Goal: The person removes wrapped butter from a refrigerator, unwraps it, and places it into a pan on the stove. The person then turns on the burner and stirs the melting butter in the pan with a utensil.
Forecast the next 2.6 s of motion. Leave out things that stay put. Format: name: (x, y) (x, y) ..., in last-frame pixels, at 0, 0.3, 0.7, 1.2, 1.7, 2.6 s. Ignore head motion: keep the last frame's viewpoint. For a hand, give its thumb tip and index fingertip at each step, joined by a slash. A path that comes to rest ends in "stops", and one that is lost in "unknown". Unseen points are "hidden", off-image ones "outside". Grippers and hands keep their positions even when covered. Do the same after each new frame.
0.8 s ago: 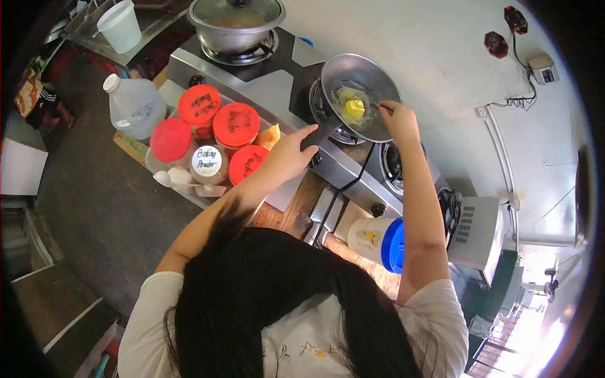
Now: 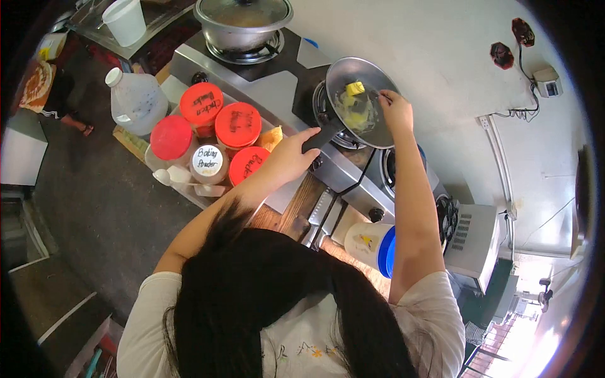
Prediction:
yellow butter chunk: (355, 89) (342, 105) (376, 115) (339, 97) (362, 126) (347, 112)
metal stirring utensil: (374, 94) (365, 109) (392, 119) (361, 105) (380, 130) (368, 116)
right hand: (382, 97)/(382, 93) (375, 115)/(374, 108) (400, 124)/(399, 118) (369, 112)/(368, 105) (391, 136)/(388, 128) (379, 122)/(378, 115)

